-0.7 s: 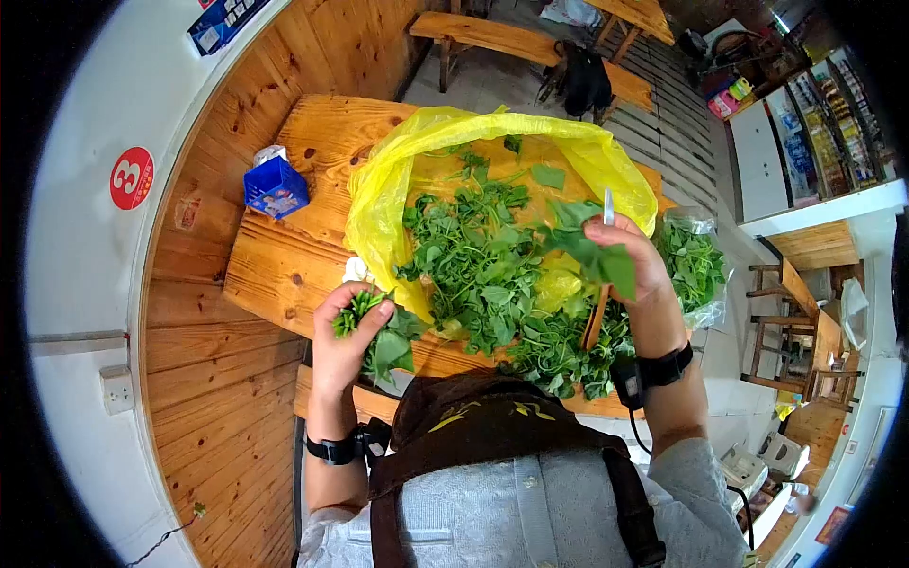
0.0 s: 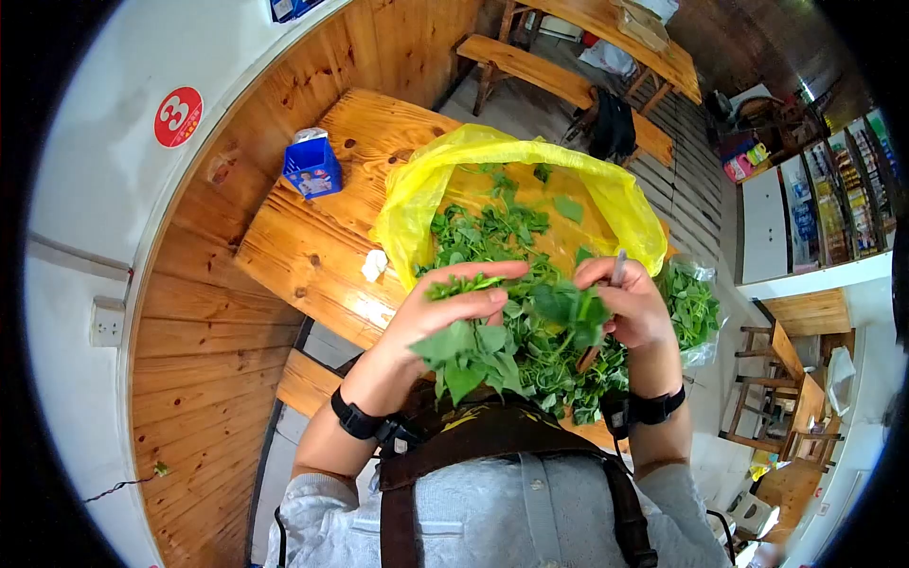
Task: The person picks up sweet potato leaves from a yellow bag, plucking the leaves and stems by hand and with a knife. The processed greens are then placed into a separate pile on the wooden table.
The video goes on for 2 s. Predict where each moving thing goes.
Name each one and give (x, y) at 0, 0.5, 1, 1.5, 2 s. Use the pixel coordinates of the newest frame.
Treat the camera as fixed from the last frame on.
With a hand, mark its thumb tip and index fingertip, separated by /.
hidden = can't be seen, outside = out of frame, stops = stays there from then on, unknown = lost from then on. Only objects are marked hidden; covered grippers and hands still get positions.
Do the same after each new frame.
bunch of plucked sweet potato shoots: (466, 338) (478, 328) (437, 331) (449, 343) (385, 350)
leafy sweet potato stem: (565, 308) (531, 331) (588, 300) (644, 302) hidden
small knife with wooden handle: (604, 312) (603, 318) (602, 324) (604, 368) hidden
left hand: (503, 296)/(520, 281) (513, 290)/(526, 282) (463, 300)/(475, 290) (478, 315)/(492, 303) (400, 321)/(409, 314)
right hand: (590, 292)/(578, 283) (550, 324)/(534, 317) (603, 285)/(592, 274) (671, 289)/(638, 278) (579, 342)/(585, 321)

